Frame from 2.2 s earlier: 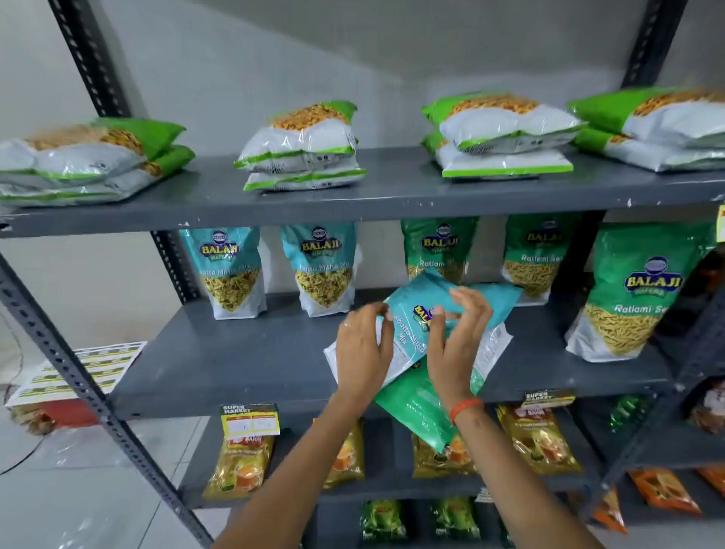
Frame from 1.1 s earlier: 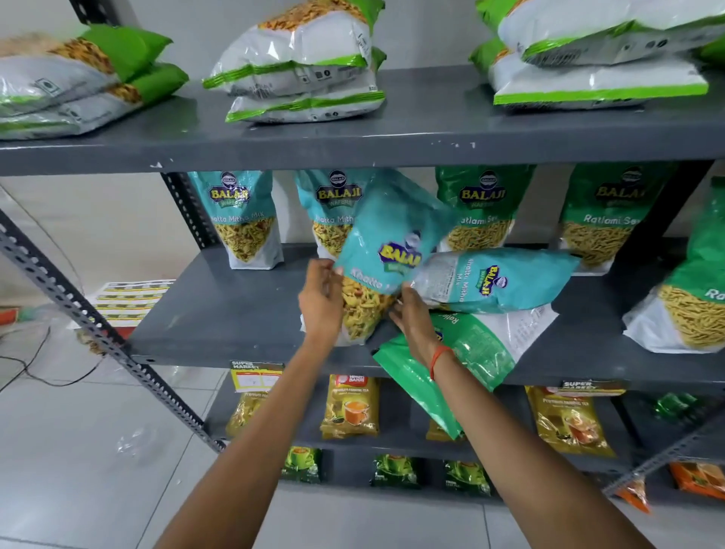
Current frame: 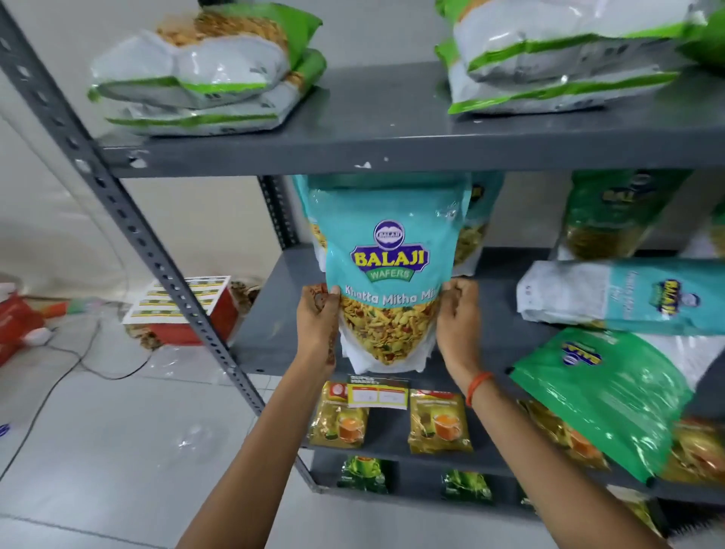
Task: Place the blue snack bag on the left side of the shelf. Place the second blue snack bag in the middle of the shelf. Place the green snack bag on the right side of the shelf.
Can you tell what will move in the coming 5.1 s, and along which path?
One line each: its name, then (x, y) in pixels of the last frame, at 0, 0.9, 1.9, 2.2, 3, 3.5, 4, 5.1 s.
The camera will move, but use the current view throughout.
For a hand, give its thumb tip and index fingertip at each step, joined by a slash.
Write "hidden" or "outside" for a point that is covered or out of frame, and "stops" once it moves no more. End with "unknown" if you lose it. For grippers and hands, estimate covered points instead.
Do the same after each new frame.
blue Balaji Khatta Mitha Mix bag: (387, 277) (291, 265) (279, 267) stops
blue Balaji Khatta Mitha Mix bag: (629, 295) (629, 295) (613, 291) (573, 265) (490, 285) (422, 275) (420, 272) (405, 285)
green Balaji Ratlami Sev bag: (623, 385) (623, 385) (623, 385) (623, 385) (623, 385) (623, 385) (623, 385) (644, 371)
left hand: (335, 287)/(334, 293) (292, 280)/(255, 275) (592, 308)/(597, 293) (556, 268)/(548, 269) (449, 282)/(452, 285) (386, 279)/(391, 278) (448, 296)/(413, 266) (582, 358)/(594, 343)
right hand: (450, 287)/(445, 289) (350, 274)/(354, 261) (652, 341)/(665, 325) (605, 298)/(602, 274) (587, 298)/(586, 301) (488, 293)/(486, 296) (518, 286)/(511, 275) outside/(723, 340)

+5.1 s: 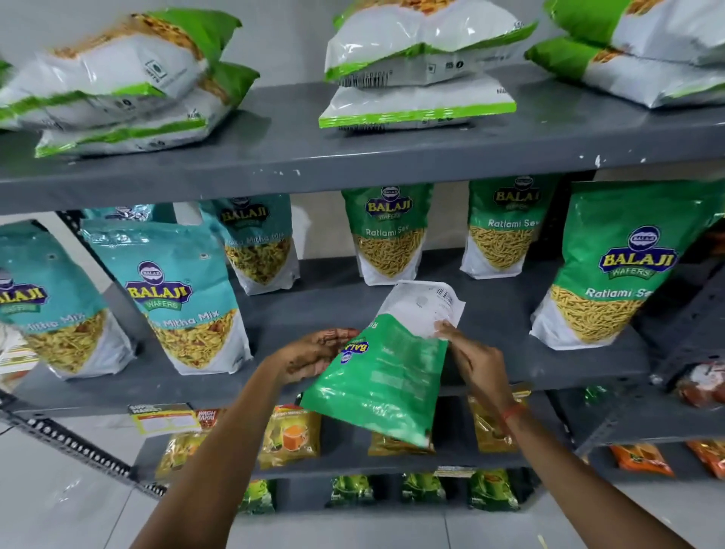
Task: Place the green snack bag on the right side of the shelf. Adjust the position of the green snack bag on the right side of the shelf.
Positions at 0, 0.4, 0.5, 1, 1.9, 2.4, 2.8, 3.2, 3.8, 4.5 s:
green Balaji Ratlami Sev bag: (391, 362) (404, 273) (402, 270) (398, 291) (369, 282) (375, 282) stops
green Balaji Ratlami Sev bag: (621, 266) (621, 266) (621, 266) (621, 266) (621, 266) (621, 266) (607, 267) (568, 270) (573, 270) (578, 269)
left hand: (344, 357)/(360, 341) (362, 291)/(362, 291) (359, 282)/(358, 286) (333, 286)/(336, 293) (368, 303)/(337, 266) (550, 325)/(512, 281) (568, 331)/(538, 301) (529, 340)/(506, 309) (524, 345)/(505, 317) (519, 348)/(492, 313)
right hand: (450, 341)/(437, 327) (458, 275)/(448, 275) (457, 279)/(448, 279) (462, 307)/(454, 300) (435, 279)/(438, 259) (591, 303)/(633, 290) (607, 312)/(626, 301) (568, 328)/(592, 306) (575, 330)/(581, 309) (579, 338)/(602, 315)

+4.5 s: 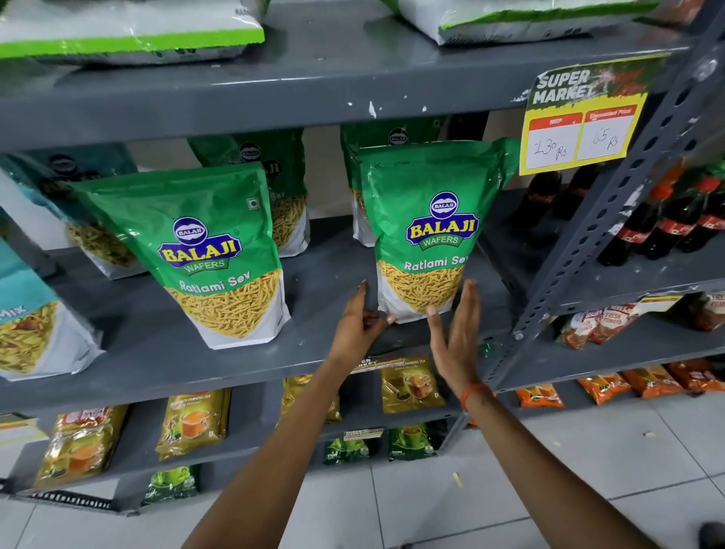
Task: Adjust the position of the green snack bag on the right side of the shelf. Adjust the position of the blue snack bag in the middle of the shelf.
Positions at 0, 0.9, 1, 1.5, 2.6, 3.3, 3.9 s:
blue Balaji Khatta Mitha Mix bag: (28, 317) (28, 317) (28, 317) (28, 317) (31, 280) (94, 281) (93, 281)
green Balaji Ratlami Sev bag: (206, 260) (240, 258) (259, 262) (273, 261) (248, 262) stops
left hand: (390, 317)/(369, 283) (233, 345)/(219, 318) (244, 345)/(229, 320) (257, 341)/(241, 318) outside (48, 372)/(45, 349) (53, 368)/(45, 345)
right hand: (434, 305)/(465, 279) (261, 335)/(282, 312) (276, 336)/(294, 312) (289, 335)/(306, 311) (47, 371)/(93, 322) (97, 371)/(122, 337) (98, 368)/(129, 334)

